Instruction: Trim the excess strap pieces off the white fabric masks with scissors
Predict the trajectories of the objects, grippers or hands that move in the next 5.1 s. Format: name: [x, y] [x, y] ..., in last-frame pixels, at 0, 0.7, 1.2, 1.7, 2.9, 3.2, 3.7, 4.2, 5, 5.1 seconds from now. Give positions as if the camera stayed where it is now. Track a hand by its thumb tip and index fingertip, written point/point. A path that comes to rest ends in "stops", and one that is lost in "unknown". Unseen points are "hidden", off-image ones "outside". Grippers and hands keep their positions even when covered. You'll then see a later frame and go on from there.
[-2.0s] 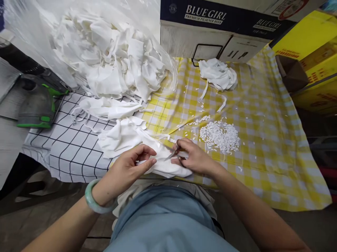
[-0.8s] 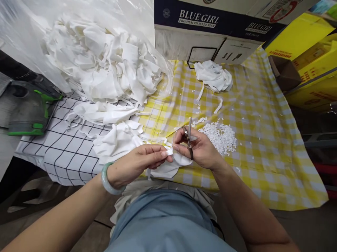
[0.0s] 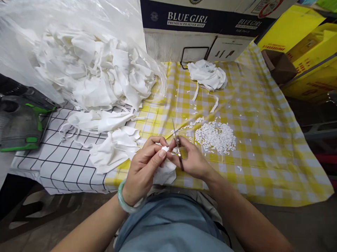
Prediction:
metal scissors with copper handles: [177, 146] [182, 163] [183, 163] [198, 165] [235, 62] [193, 84] [134, 114] [198, 196] [174, 109] [173, 101]
white fabric mask: [165, 168] [175, 159] [178, 159] [166, 155] [218, 57] [202, 65] hidden hidden hidden hidden
white fabric mask: [99, 121] [99, 121] [99, 121] [99, 121] [99, 121] [99, 121] [99, 121] [115, 118] [140, 130] [146, 134]
left hand: [164, 150]/[171, 157] [170, 155]/[173, 168] [172, 157]/[176, 165] [190, 154]/[195, 162] [211, 71]/[206, 63] [183, 127]/[186, 117] [132, 148]/[135, 149] [128, 124]/[129, 124] [127, 150]/[130, 150] [126, 153]/[131, 147]
right hand: [163, 159]/[171, 151] [169, 181]/[189, 173] [170, 176]/[189, 173] [188, 169]/[205, 178] [224, 67]/[229, 67] [179, 136]/[175, 134] [139, 121]/[140, 116] [189, 209]/[193, 201] [154, 129]/[165, 121] [153, 124]/[164, 116]

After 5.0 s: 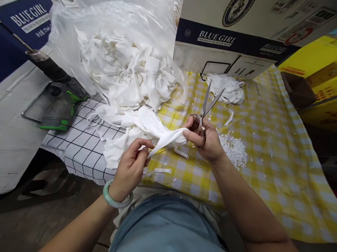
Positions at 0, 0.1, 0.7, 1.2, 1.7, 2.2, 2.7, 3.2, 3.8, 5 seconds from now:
metal scissors with copper handles: [202, 118] [205, 111] [173, 117] [201, 162] [204, 167] [203, 166] [212, 168] [236, 165] [181, 142] [200, 166]
white fabric mask: [160, 131] [165, 135] [167, 146] [171, 140] [175, 139] [177, 138] [186, 139] [188, 139] [179, 149] [195, 139]
left hand: [150, 147]/[151, 147] [150, 149]/[155, 144] [165, 155]/[179, 162] [192, 148]/[196, 161] [196, 154]/[197, 163] [197, 155]/[198, 164] [208, 155]/[209, 166] [208, 162]/[215, 170] [163, 138]/[162, 138] [195, 155]/[197, 164]
right hand: [182, 132]/[190, 127] [183, 128]/[191, 122] [159, 134]/[167, 127] [193, 172]/[206, 170] [193, 175]/[210, 176] [193, 173]/[210, 175] [204, 173]/[221, 181] [218, 170]/[221, 167] [171, 144]/[177, 142] [192, 174]/[205, 175]

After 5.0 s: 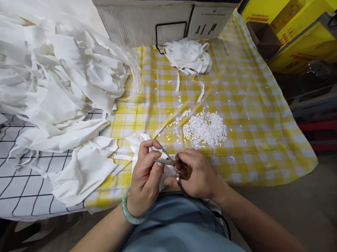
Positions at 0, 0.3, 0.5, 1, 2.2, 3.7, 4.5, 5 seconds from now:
metal scissors with copper handles: [175, 164] [175, 163] [176, 163] [192, 154] [211, 25] [136, 148] [154, 155] [170, 156]
white fabric mask: [141, 148] [144, 146] [146, 144] [163, 155] [186, 29] [153, 47] hidden hidden
white fabric mask: [83, 172] [83, 172] [83, 172] [83, 172] [83, 172] [117, 155] [122, 151] [129, 154]
left hand: [159, 159]/[165, 169] [162, 160]/[169, 169] [163, 160]/[169, 169] [167, 157]/[172, 167] [154, 85]/[161, 80] [100, 193]/[100, 190] [115, 175]/[133, 182] [143, 155]/[153, 164]
right hand: [167, 178]/[182, 173] [167, 176]/[183, 173] [168, 175]/[186, 173] [181, 162]/[194, 166] [193, 47]/[207, 43] [122, 154]/[122, 150] [138, 160]/[146, 154] [149, 172]/[161, 161]

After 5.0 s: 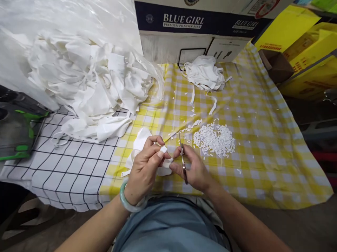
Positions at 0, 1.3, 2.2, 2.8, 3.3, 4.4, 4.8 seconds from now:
metal scissors with copper handles: [183, 155] [190, 162] [187, 164] [210, 135] [191, 110] [178, 158] [179, 163]
white fabric mask: [147, 148] [147, 151] [160, 166] [172, 156] [165, 152] [162, 167] [171, 158]
left hand: [163, 149]/[170, 159] [183, 153]/[186, 165] [129, 153]/[134, 148] [160, 145]/[160, 143] [139, 161]/[148, 170] [158, 148]/[165, 161] [166, 152]/[172, 167]
right hand: [164, 166]/[174, 159] [180, 170]/[197, 172] [173, 167]/[182, 159] [191, 141]/[198, 140] [171, 117]/[178, 114] [161, 172]/[177, 166] [166, 175]/[185, 172]

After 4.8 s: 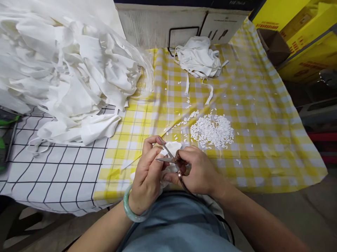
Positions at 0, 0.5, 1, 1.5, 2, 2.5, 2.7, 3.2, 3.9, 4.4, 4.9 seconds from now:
metal scissors with copper handles: [176, 162] [177, 161] [183, 158] [205, 156] [224, 76] [186, 88] [161, 119] [159, 124] [161, 127] [161, 120] [167, 135]
white fabric mask: [167, 155] [169, 154] [172, 153] [162, 162] [169, 101] [200, 51] [200, 51] hidden hidden hidden hidden
white fabric mask: [80, 130] [80, 130] [80, 130] [80, 130] [80, 130] [80, 130] [80, 130] [138, 150] [140, 152] [141, 151] [146, 153]
left hand: [160, 153]/[168, 168] [163, 153]/[170, 167] [171, 149]/[177, 162] [154, 149]/[152, 161] [182, 94]/[190, 72] [198, 86]/[199, 84] [165, 118]/[167, 110] [141, 172]/[148, 167] [136, 118]/[142, 120] [128, 153]/[141, 161] [147, 140]/[156, 155]
right hand: [162, 177]/[183, 171] [161, 175]/[182, 170] [170, 169]/[190, 171] [188, 164]/[197, 149] [194, 86]/[205, 83] [188, 98]/[184, 93] [168, 122]/[165, 120] [148, 133]/[155, 127] [142, 137]/[156, 128] [145, 136]/[154, 126] [150, 150]/[161, 143]

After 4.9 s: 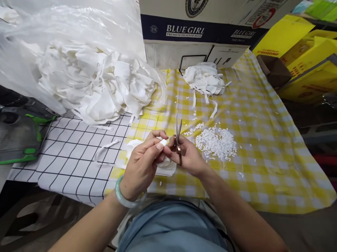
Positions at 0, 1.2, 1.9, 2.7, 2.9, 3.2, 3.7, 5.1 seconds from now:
metal scissors with copper handles: [178, 141] [191, 163] [218, 159] [160, 166] [170, 165] [186, 164] [190, 168] [211, 167]
white fabric mask: [158, 155] [153, 150] [163, 151] [149, 157] [152, 157] [159, 159] [164, 152] [172, 161]
left hand: [163, 143]/[169, 156] [181, 153]/[186, 163] [207, 154]/[207, 165] [149, 175]/[148, 184] [157, 171]/[163, 180] [171, 153]/[177, 161] [181, 158]/[184, 170] [165, 166]/[161, 167]
right hand: [164, 151]/[171, 148] [182, 172]/[199, 173] [209, 160]/[216, 169] [161, 171]/[160, 166] unknown

